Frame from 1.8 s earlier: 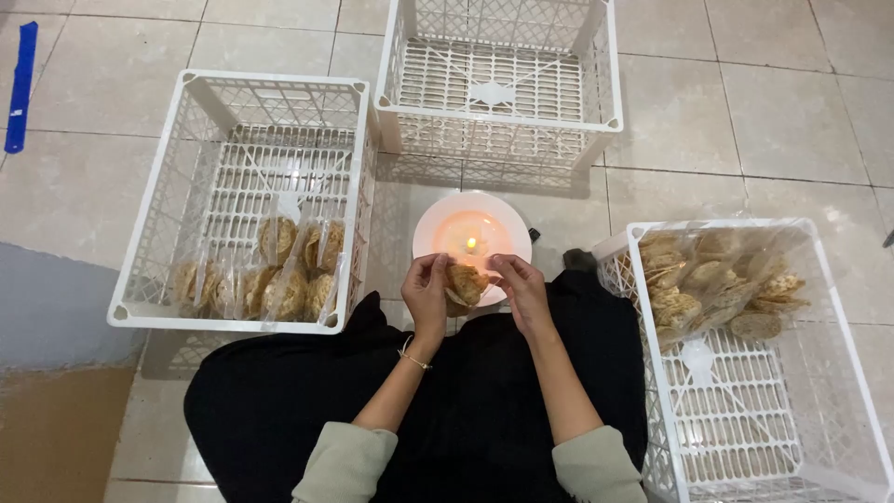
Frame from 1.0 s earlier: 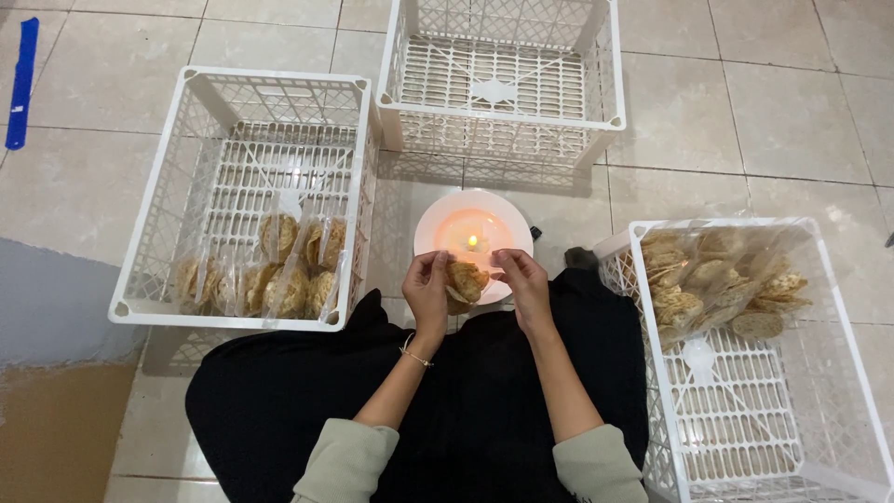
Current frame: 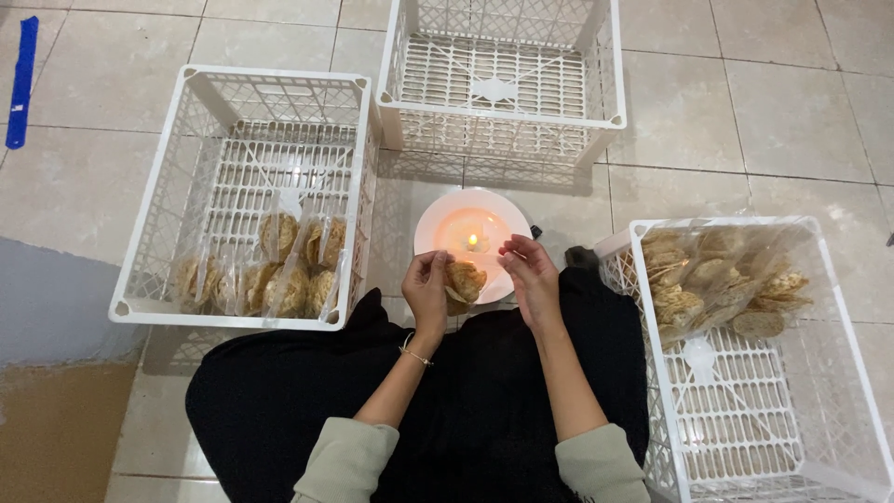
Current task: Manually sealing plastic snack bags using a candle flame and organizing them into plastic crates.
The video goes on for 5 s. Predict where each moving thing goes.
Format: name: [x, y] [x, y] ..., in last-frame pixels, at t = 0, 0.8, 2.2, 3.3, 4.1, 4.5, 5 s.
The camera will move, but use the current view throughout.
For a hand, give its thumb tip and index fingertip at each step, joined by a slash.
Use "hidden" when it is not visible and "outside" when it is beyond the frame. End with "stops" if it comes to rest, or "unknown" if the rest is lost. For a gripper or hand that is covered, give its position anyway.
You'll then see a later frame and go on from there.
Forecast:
right hand: [503, 254]/[514, 235] [489, 258]/[488, 257] [486, 262]/[484, 263] [488, 260]/[486, 262] [495, 261]/[493, 263] [499, 263]/[496, 264] [504, 261]/[503, 266]

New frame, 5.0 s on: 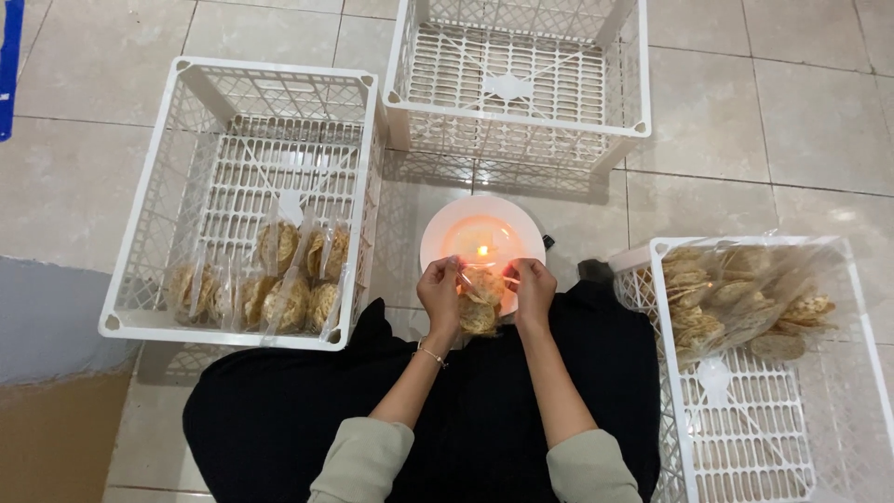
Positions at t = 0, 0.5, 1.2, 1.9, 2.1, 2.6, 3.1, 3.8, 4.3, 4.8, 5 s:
left hand: [456, 257]/[458, 259] [450, 254]/[452, 253] [456, 260]/[461, 261] [470, 267]/[472, 266] [471, 267]/[473, 267] [474, 270]/[476, 271] [473, 268]/[475, 269] [467, 264]/[471, 267] [470, 265]/[472, 266] [453, 264]/[457, 266] [451, 262]/[452, 265]
right hand: [511, 264]/[510, 269] [525, 260]/[521, 254] [537, 260]/[539, 245] [514, 285]/[537, 253] [517, 281]/[540, 252] [512, 281]/[522, 261] [515, 277]/[515, 271] [540, 266]/[532, 271] [518, 271]/[516, 274] [505, 269]/[506, 264] [495, 270]/[495, 269]

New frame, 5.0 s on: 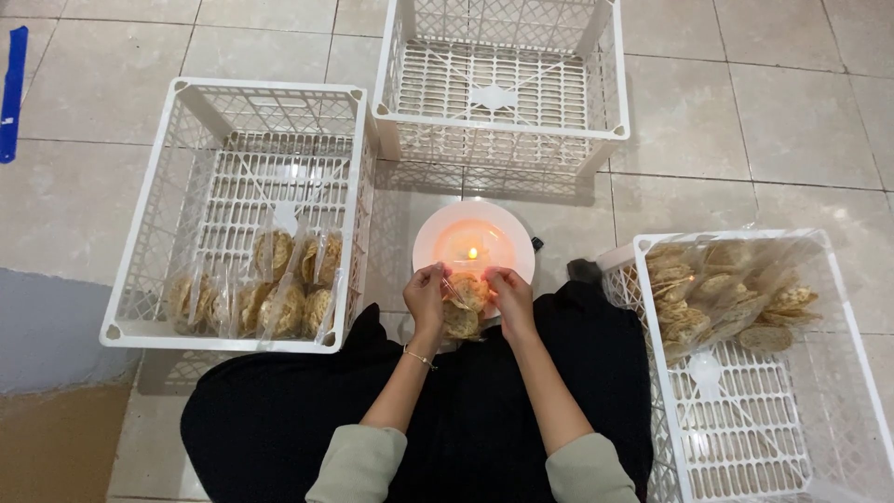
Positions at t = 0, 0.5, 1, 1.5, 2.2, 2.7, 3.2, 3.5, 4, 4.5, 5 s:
right hand: [485, 270]/[485, 270] [486, 267]/[485, 270] [486, 265]/[482, 268] [489, 263]/[485, 268] [495, 263]/[489, 269] [498, 263]/[495, 269] [501, 265]/[496, 272] [506, 265]/[500, 272] [502, 265]/[498, 270] stops

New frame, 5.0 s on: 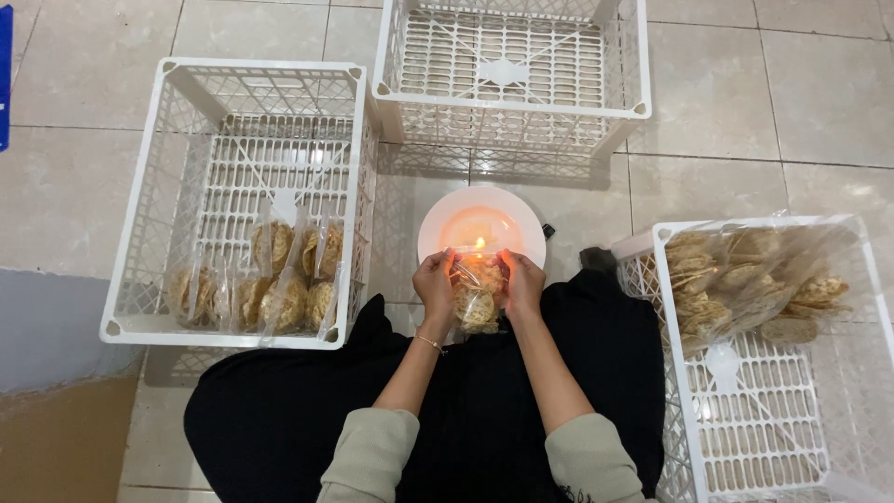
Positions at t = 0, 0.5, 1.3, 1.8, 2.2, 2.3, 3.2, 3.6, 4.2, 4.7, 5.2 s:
clear plastic bag of round crackers: [478, 291] [474, 289] [473, 297] [480, 304] [483, 311] [482, 311] [474, 308] [477, 305] [478, 294] [473, 284] [475, 282]
left hand: [453, 247]/[453, 253] [448, 248]/[449, 253] [448, 256]/[449, 260] [468, 263]/[471, 262] [483, 272]/[485, 272] [485, 272]/[486, 273] [483, 266]/[484, 266] [484, 261]/[485, 263] [471, 250]/[472, 251] [453, 241]/[454, 242] [452, 237]/[454, 242]
right hand: [504, 250]/[499, 256] [500, 250]/[496, 254] [506, 266]/[500, 267] [513, 271]/[518, 248] [507, 287]/[512, 254] [508, 289]/[509, 260] [499, 281]/[501, 274] [499, 278]/[498, 273] [503, 262]/[502, 262] [498, 256]/[492, 253] [499, 245]/[493, 254]

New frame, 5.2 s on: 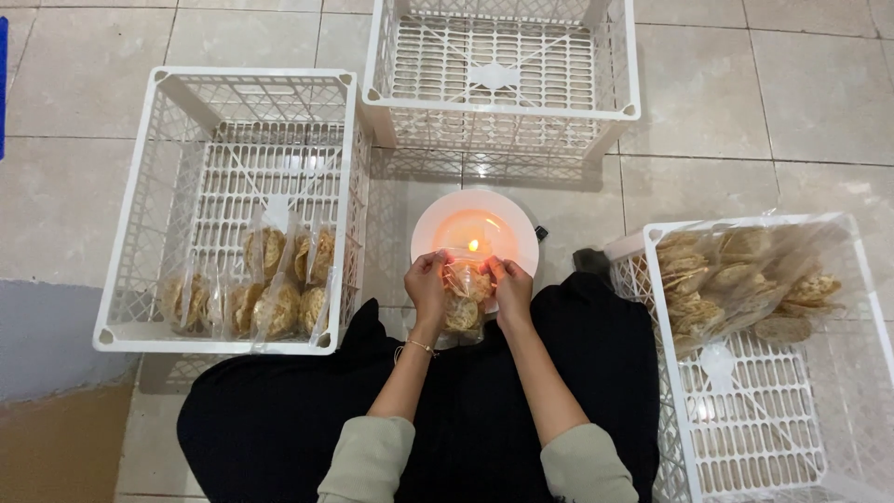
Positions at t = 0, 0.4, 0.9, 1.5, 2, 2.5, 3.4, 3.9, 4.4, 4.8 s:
clear plastic bag of round crackers: [467, 296] [466, 296] [468, 296] [471, 294] [474, 295] [479, 298] [481, 308] [483, 321] [490, 330] [491, 329]
left hand: [443, 250]/[445, 255] [443, 252]/[444, 256] [447, 249]/[447, 254] [451, 247]/[452, 253] [454, 249]/[456, 254] [459, 250]/[460, 255] [464, 263]/[465, 268] [472, 276]/[475, 280] [489, 287]/[490, 289] [490, 289]/[491, 291]
right hand: [491, 257]/[486, 267] [493, 255]/[486, 264] [494, 254]/[487, 263] [498, 254]/[494, 261] [504, 255]/[499, 262] [507, 257]/[504, 266] [515, 276]/[521, 267] [499, 285]/[504, 279] [507, 296]/[513, 262] [498, 297]/[500, 293]

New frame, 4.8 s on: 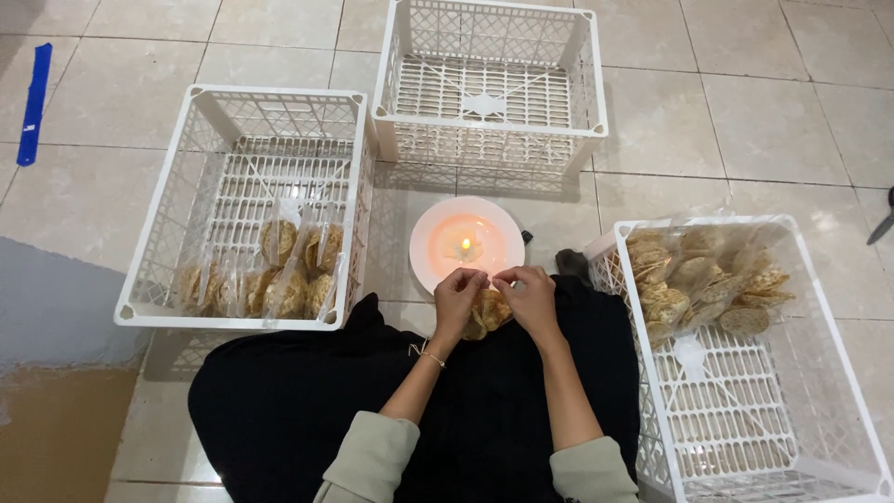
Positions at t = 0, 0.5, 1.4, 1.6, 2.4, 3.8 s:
left hand: [485, 273]/[486, 275] [483, 271]/[485, 273] [474, 268]/[476, 270] [475, 267]/[476, 270] [453, 259]/[454, 265] [458, 258]/[459, 267]
right hand: [492, 282]/[494, 278] [496, 272]/[497, 269] [486, 278]/[488, 275] [495, 272]/[496, 276] [489, 268]/[488, 271] [490, 263]/[488, 270]

